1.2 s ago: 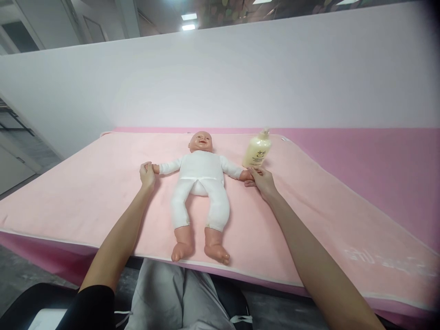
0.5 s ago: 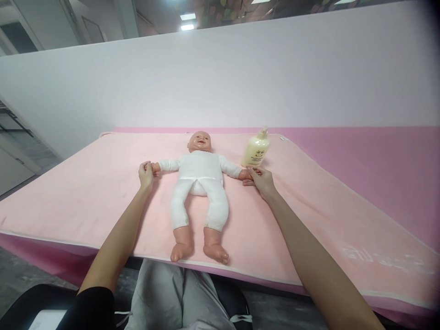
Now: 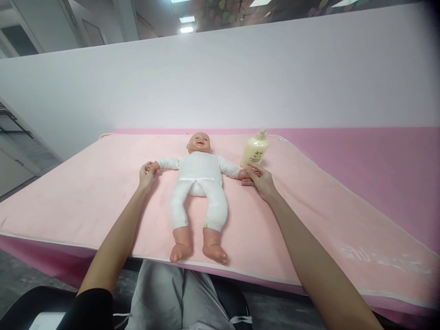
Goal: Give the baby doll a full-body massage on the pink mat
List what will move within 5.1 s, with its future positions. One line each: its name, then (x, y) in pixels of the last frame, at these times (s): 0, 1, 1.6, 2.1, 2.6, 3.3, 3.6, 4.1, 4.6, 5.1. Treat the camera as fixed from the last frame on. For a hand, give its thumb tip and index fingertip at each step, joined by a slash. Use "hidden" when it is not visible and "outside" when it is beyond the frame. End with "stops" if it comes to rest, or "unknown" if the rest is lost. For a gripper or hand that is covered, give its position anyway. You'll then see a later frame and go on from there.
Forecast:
left hand: (155, 168)/(152, 162) (145, 163)/(151, 165) (150, 165)/(151, 164) (154, 165)/(151, 162) (153, 166)/(150, 163) stops

